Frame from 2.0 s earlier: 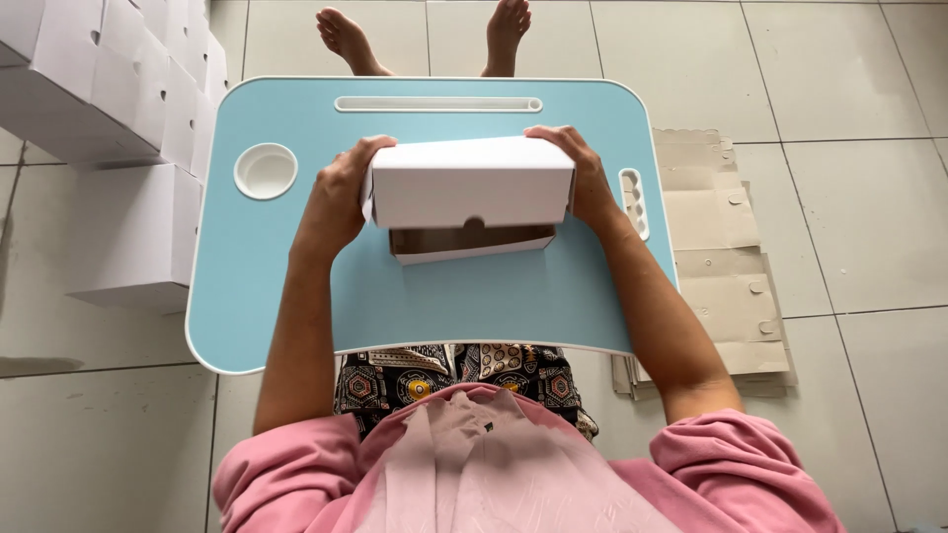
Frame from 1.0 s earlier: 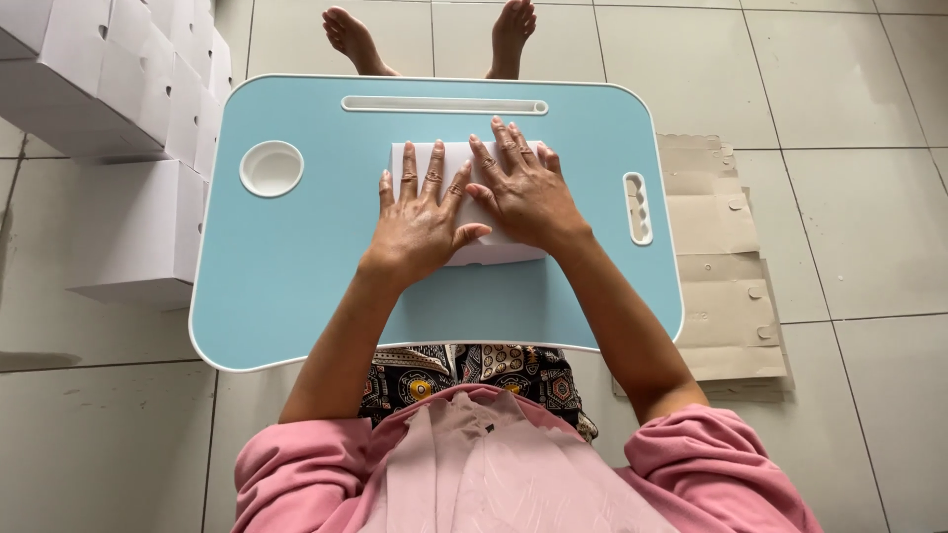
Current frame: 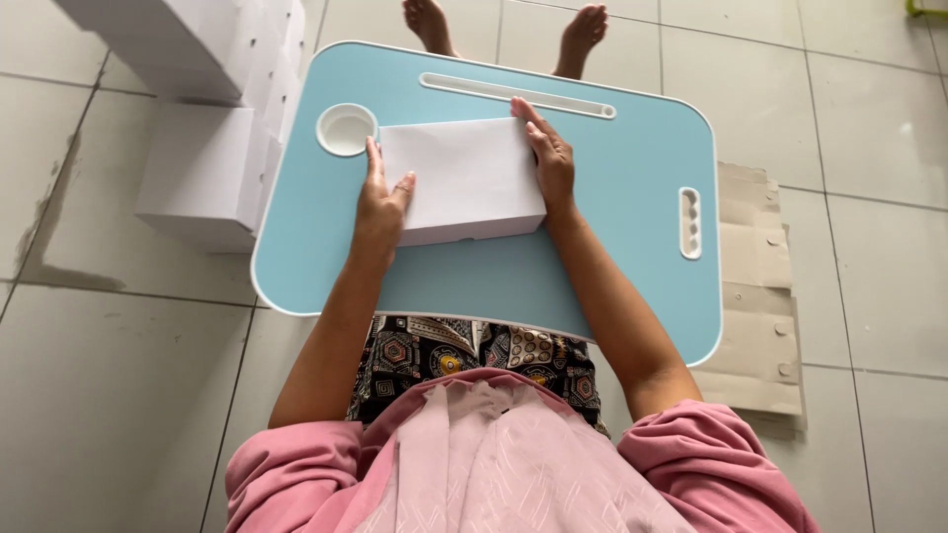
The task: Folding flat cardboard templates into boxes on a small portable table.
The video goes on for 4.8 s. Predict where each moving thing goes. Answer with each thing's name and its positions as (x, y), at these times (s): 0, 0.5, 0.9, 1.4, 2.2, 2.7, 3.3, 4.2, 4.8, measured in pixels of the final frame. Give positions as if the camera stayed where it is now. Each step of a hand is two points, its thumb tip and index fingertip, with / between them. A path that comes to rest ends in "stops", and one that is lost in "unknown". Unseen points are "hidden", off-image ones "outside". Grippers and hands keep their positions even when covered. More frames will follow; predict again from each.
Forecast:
white folded cardboard box: (461, 181) (264, 227) (108, 251) (157, 182) (315, 130) stops
left hand: (409, 179)/(366, 141) (217, 251)/(168, 220) (80, 300)/(14, 301) (152, 223)/(100, 237) (473, 176)/(465, 138) (638, 213)/(638, 171) (651, 217)/(653, 176) (643, 214)/(646, 175) (643, 218)/(641, 179)
right hand: (532, 129)/(519, 100) (342, 142)/(319, 125) (262, 152)/(242, 134) (260, 166)/(245, 145) (505, 155)/(514, 131) (724, 195)/(732, 178) (649, 280)/(678, 262) (672, 294)/(676, 294) (700, 286)/(694, 293)

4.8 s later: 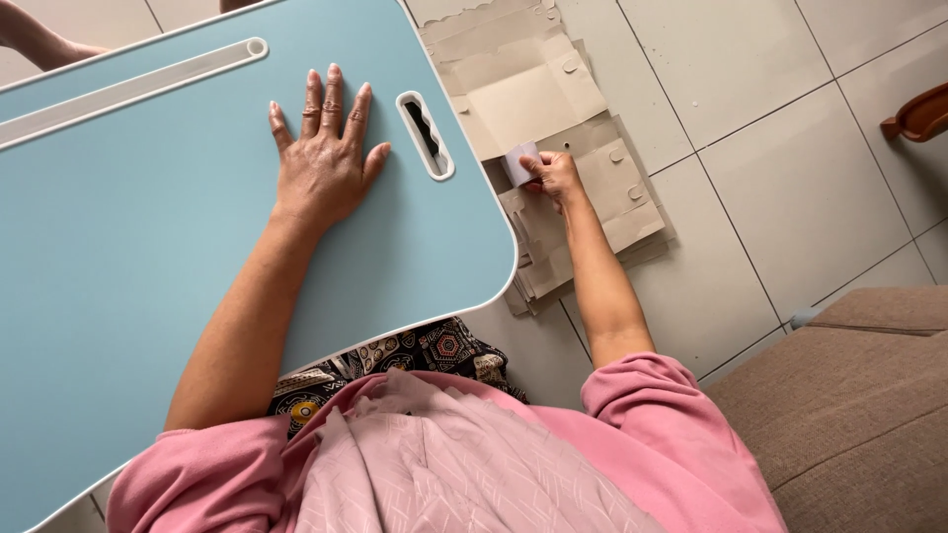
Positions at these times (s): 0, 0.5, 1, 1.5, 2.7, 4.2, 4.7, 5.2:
die-cut cardboard box template: (545, 145) (545, 135) (535, 118) (518, 116) (32, 277) (38, 310) (53, 291) (75, 284)
left hand: (386, 143)/(362, 89) (383, 149)/(361, 94) (376, 149)/(352, 93) (378, 151)/(355, 91) (262, 329)/(211, 259) (211, 345)/(186, 304) (319, 363)/(280, 308) (291, 367)/(224, 311)
right hand: (520, 157)/(521, 165) (599, 111)/(590, 121) (601, 100)/(592, 103) (622, 58)/(632, 100) (234, 239)/(206, 207) (362, 261)/(353, 253) (284, 407)/(274, 309) (312, 381)/(309, 283)

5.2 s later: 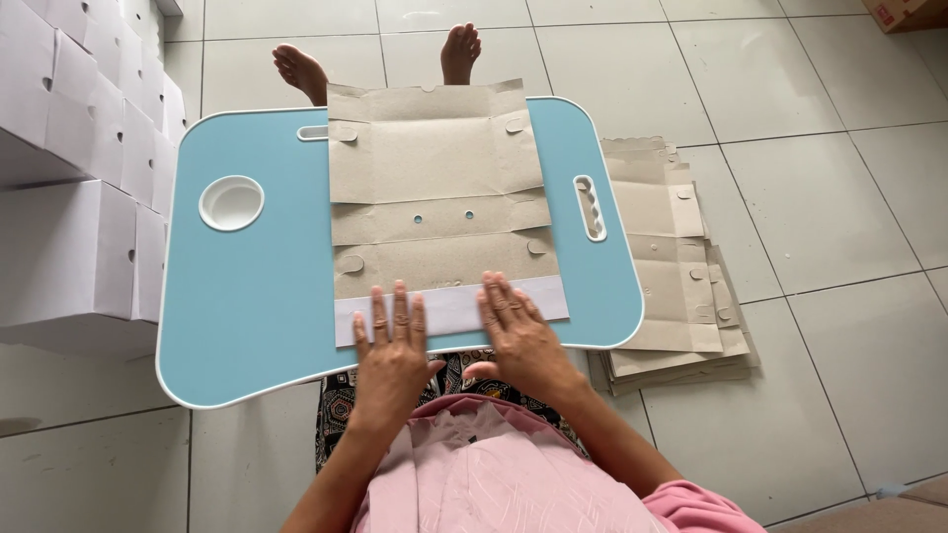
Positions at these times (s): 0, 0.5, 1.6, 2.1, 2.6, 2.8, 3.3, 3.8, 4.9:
die-cut cardboard box template: (443, 216) (445, 222) (446, 199) (440, 214) (453, 217) (450, 212) (441, 198) (429, 193) (431, 195)
left hand: (441, 361)/(418, 296) (376, 356)/(387, 306) (483, 220)/(490, 166) (501, 256)/(502, 216) (466, 208)/(468, 205) (447, 199)/(453, 184) (423, 179)/(413, 146) (384, 168)/(361, 131) (370, 161)/(344, 130)
right hand: (461, 374)/(481, 295) (509, 359)/(513, 286) (512, 174)/(515, 142) (440, 143)/(445, 110) (459, 161)/(467, 164) (458, 160)/(460, 163) (417, 163)/(413, 148) (477, 151)/(499, 121) (452, 165)/(447, 137)

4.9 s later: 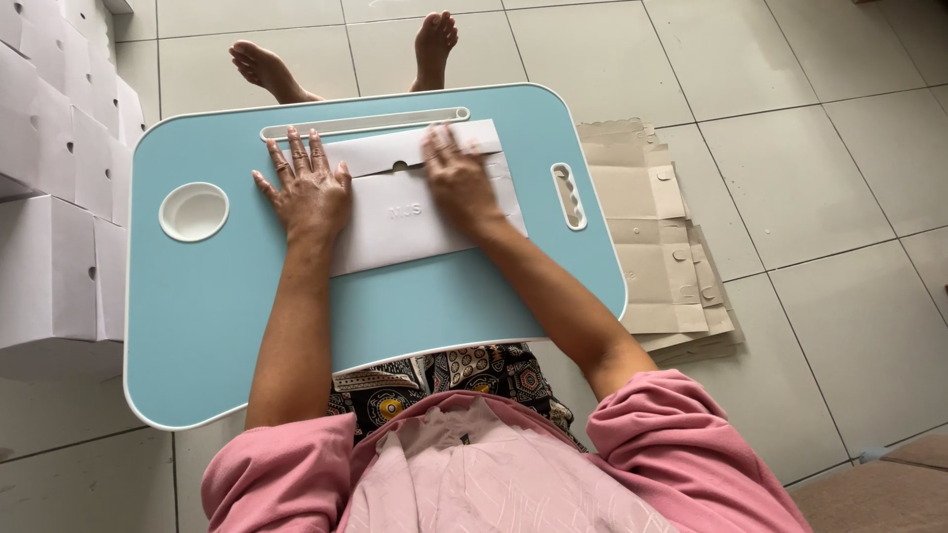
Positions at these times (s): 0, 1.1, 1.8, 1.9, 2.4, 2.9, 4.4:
die-cut cardboard box template: (407, 198) (416, 198) (422, 196) (417, 196) (419, 195) (418, 193) (422, 227)
left hand: (342, 166)/(312, 135) (476, 224)/(465, 180) (368, 211)/(357, 169) (368, 200)/(349, 164) (366, 195)/(352, 163) (384, 207)/(367, 173) (382, 345)/(385, 339)
right hand: (428, 166)/(421, 138) (457, 150)/(468, 122) (349, 194)/(314, 168) (374, 192)/(338, 165) (485, 160)/(483, 156) (466, 176)/(471, 154) (503, 327)/(501, 309)

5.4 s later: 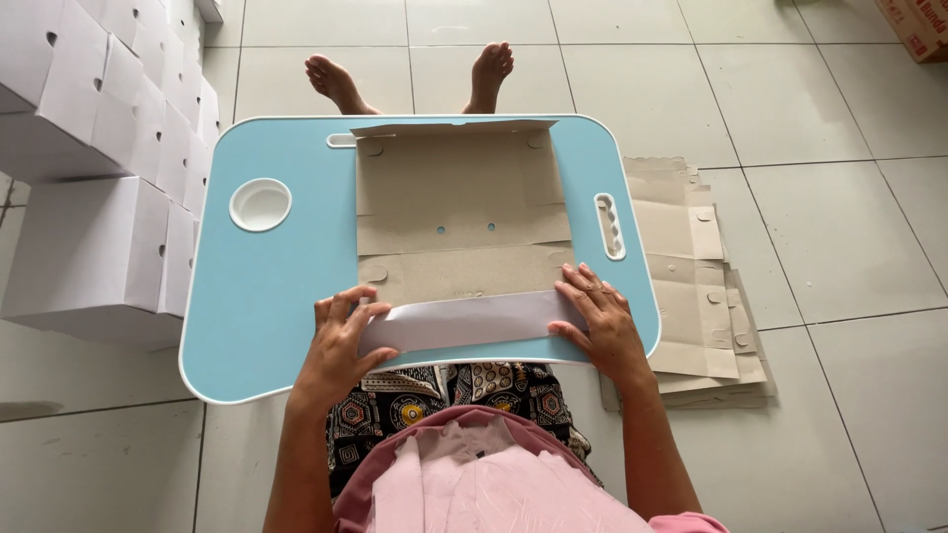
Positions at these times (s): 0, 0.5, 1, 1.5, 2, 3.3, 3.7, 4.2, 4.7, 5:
left hand: (399, 351)/(390, 306) (374, 345)/(381, 334) (369, 346)/(354, 301) (439, 375)/(457, 353) (458, 386)/(509, 340) (460, 383)/(513, 338) (461, 383)/(512, 337) (358, 312)/(341, 269) (344, 301)/(326, 260) (338, 285)/(331, 246)
right hand: (547, 326)/(555, 281) (574, 321)/(569, 298) (570, 317)/(580, 290) (521, 361)/(509, 351) (523, 370)/(519, 330) (505, 307)/(501, 278) stops

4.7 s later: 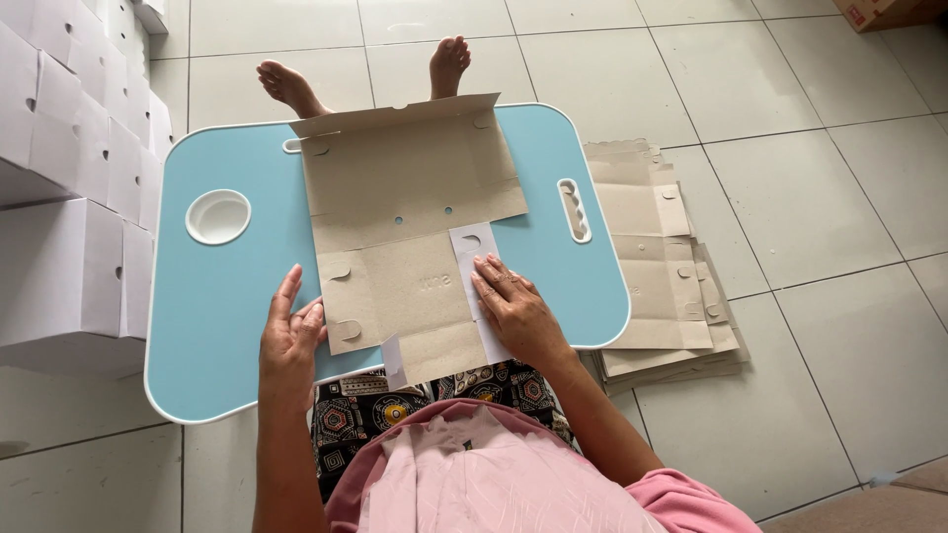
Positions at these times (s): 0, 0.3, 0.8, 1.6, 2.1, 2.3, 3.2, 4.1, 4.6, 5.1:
left hand: (315, 312)/(293, 272) (306, 296)/(297, 257) (433, 301)/(413, 254) (482, 303)/(481, 260) (480, 303)/(478, 261) (469, 285)/(466, 245) (345, 204)/(353, 179) (475, 229)/(482, 194) (460, 204)/(462, 197) (325, 173)/(322, 149)
right hand: (480, 301)/(469, 274) (482, 301)/(470, 273) (483, 301)/(473, 273) (540, 219)/(539, 190) (471, 185)/(465, 176) (470, 179)/(464, 169) (467, 183)/(462, 175) (503, 151)/(501, 124) (452, 169)/(449, 157) (441, 151)/(442, 134)

